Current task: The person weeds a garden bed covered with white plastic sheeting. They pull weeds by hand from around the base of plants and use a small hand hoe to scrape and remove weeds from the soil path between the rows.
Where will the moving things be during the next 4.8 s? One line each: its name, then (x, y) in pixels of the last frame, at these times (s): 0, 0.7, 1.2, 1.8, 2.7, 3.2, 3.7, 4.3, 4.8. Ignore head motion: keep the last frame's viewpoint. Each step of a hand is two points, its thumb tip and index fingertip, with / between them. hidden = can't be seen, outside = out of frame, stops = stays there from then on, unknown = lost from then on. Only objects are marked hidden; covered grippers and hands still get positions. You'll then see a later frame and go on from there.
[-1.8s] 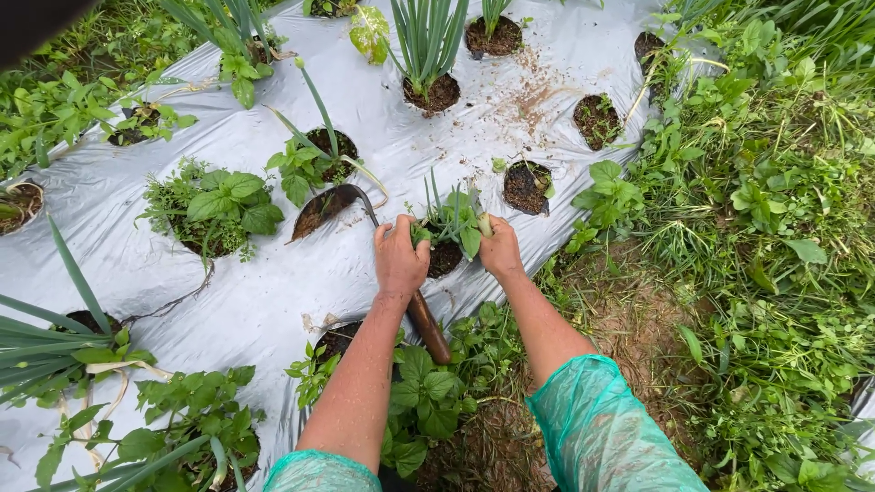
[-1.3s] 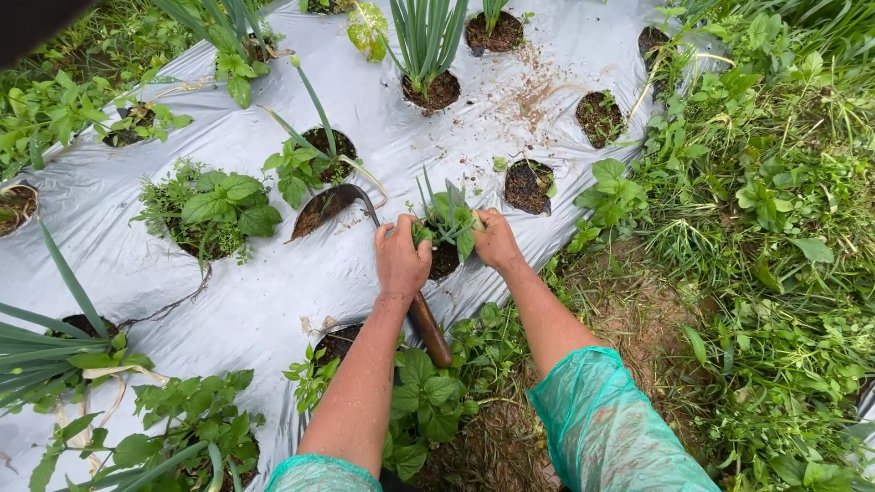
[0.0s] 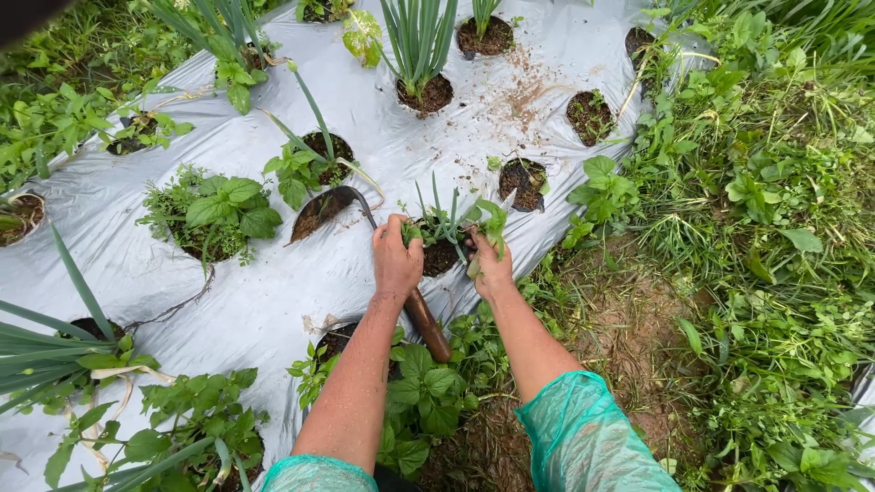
small knife with pale green handle: (469, 262) (468, 267) (484, 284) (487, 310) (463, 307) (429, 324) (423, 326) (433, 358) (436, 366)
bunch of leafy green weeds: (412, 232) (399, 242) (407, 259) (475, 273) (394, 279) (373, 318) (381, 334) (375, 334) (404, 363)
left hand: (414, 239)/(409, 227) (409, 249)/(407, 244) (417, 262)/(414, 269) (492, 294)/(450, 283) (386, 300)/(364, 286) (379, 342)/(362, 336) (402, 374)/(370, 359) (375, 361)/(374, 351) (404, 393)/(397, 374)
right hand: (475, 242)/(479, 241) (476, 241)/(481, 241) (491, 255)/(491, 255) (473, 288)/(476, 289) (446, 317)/(449, 336) (422, 331)/(423, 338) (422, 332)/(419, 335) (421, 369)/(416, 367) (421, 380)/(425, 375)

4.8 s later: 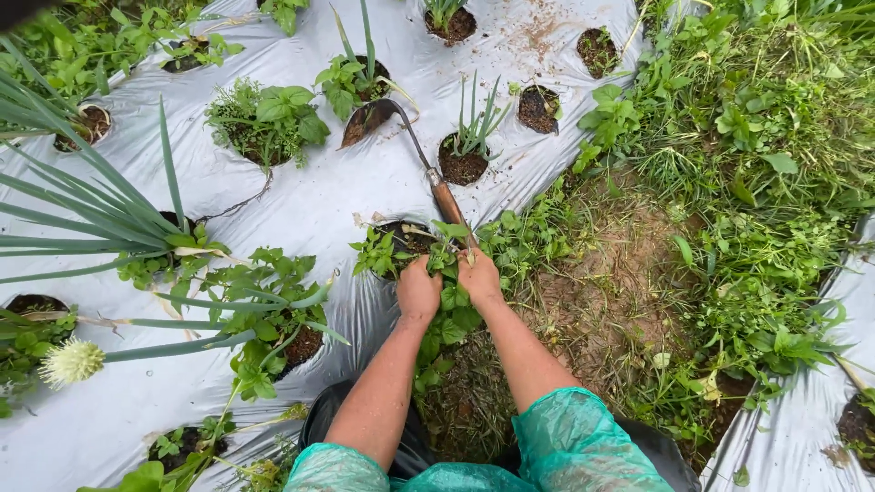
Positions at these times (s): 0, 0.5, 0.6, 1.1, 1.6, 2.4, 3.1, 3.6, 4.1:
small knife with pale green handle: (469, 251) (450, 246) (442, 245) (431, 237) (441, 238) (470, 237) (479, 280) (484, 300) (471, 317)
bunch of leafy green weeds: (440, 251) (402, 244) (402, 243) (405, 238) (412, 234) (420, 234) (454, 252) (466, 270) (456, 282)
left hand: (441, 276)/(434, 263) (399, 259)/(393, 250) (402, 257)/(395, 252) (416, 258)/(412, 251) (420, 253)/(415, 242) (433, 246)/(412, 241) (455, 278)/(442, 267) (463, 304)/(448, 289) (458, 312)/(434, 303)
right hand: (457, 262)/(458, 262) (438, 258)/(434, 244) (429, 260)/(426, 243) (423, 251)/(425, 243) (434, 245)/(434, 249) (450, 246)/(449, 233) (459, 287)/(464, 284) (468, 309)/(477, 303) (452, 330)/(458, 323)

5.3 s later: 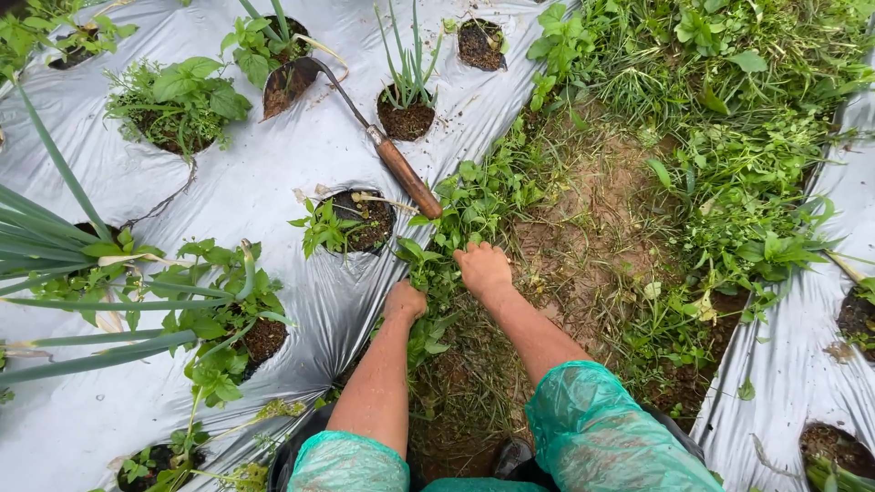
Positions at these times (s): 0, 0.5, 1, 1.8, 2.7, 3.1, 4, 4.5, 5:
bunch of leafy green weeds: (424, 271) (425, 269) (425, 268) (424, 266) (422, 265) (423, 267) (431, 257) (426, 248) (377, 220)
left hand: (419, 294)/(411, 291) (418, 292)/(410, 289) (418, 292)/(414, 289) (418, 292)/(419, 291) (416, 289)/(415, 292) (415, 292)/(416, 294) (421, 266)/(418, 274) (412, 259)/(409, 257) (376, 245)/(357, 236)
right hand: (466, 261)/(460, 261) (460, 265)/(456, 271) (453, 273)/(457, 281) (449, 256)/(455, 256) (447, 267)/(453, 265) (460, 261)/(465, 264) (458, 226)/(460, 222) (450, 216)/(458, 212) (431, 207)/(437, 194)

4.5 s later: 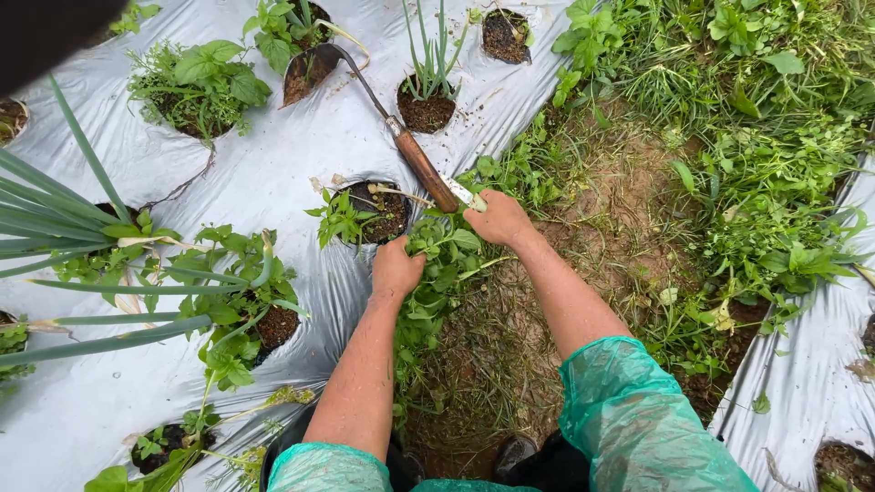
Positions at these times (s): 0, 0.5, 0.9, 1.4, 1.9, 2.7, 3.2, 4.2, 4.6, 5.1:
small hand hoe with wooden handle: (388, 119) (388, 119) (383, 118) (370, 111) (417, 123) outside outside outside outside outside
small knife with pale green handle: (468, 198) (454, 197) (445, 190) (424, 187) (491, 217) outside outside hidden hidden hidden
bunch of leafy green weeds: (439, 246) (391, 215) (384, 215) (382, 207) (419, 246) outside outside outside outside outside
left hand: (425, 256)/(422, 254) (389, 240)/(370, 230) (389, 235)/(370, 229) (392, 222)/(384, 219) (446, 254)/(438, 256) outside outside outside outside outside
right hand: (465, 215)/(474, 211) (446, 204)/(453, 192) (417, 213)/(439, 199) (402, 211)/(412, 209) (464, 250)/(466, 237) outside outside outside outside outside

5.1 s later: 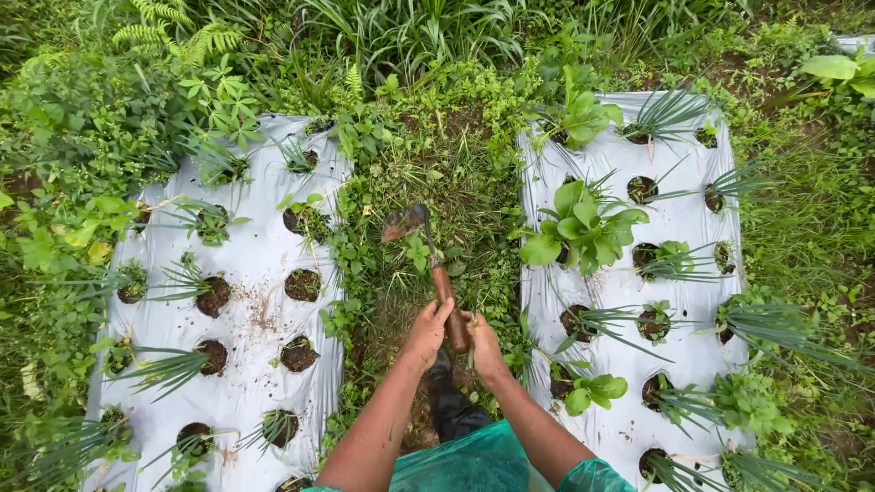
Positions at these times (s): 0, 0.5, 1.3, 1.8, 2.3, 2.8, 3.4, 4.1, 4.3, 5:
small hand hoe with wooden handle: (435, 257) (413, 374) outside outside outside outside outside outside outside outside
small knife with pale green handle: hidden (441, 399) outside outside outside outside outside outside outside outside
left hand: (455, 299)/(451, 301) (438, 431)/(433, 415) outside outside outside outside outside outside outside outside
right hand: (467, 327)/(462, 313) (437, 423)/(450, 404) outside outside outside outside outside outside outside outside

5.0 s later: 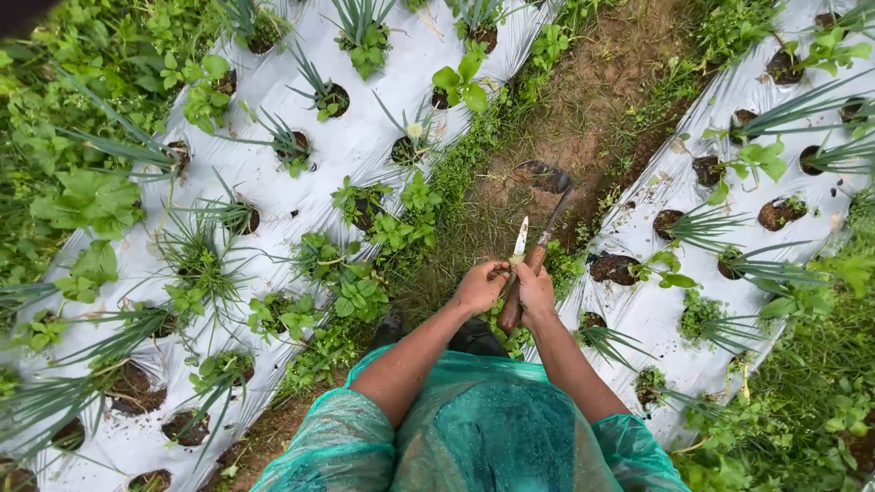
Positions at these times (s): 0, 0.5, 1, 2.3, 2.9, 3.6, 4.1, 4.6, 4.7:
small hand hoe with wooden handle: (547, 231) (506, 284) (502, 340) (432, 430) (346, 483) outside outside outside outside
small knife with pale green handle: (520, 246) (476, 292) (473, 345) (410, 442) (323, 486) outside outside outside outside
left hand: (507, 272)/(508, 264) (433, 297)/(438, 289) (387, 317)/(391, 307) (282, 432)/(286, 419) (222, 456)/(231, 443) outside/(241, 488) outside outside outside
right hand: (516, 269)/(518, 266) (463, 308)/(467, 304) (462, 362)/(466, 355) (403, 460)/(410, 453) outside outside outside outside outside

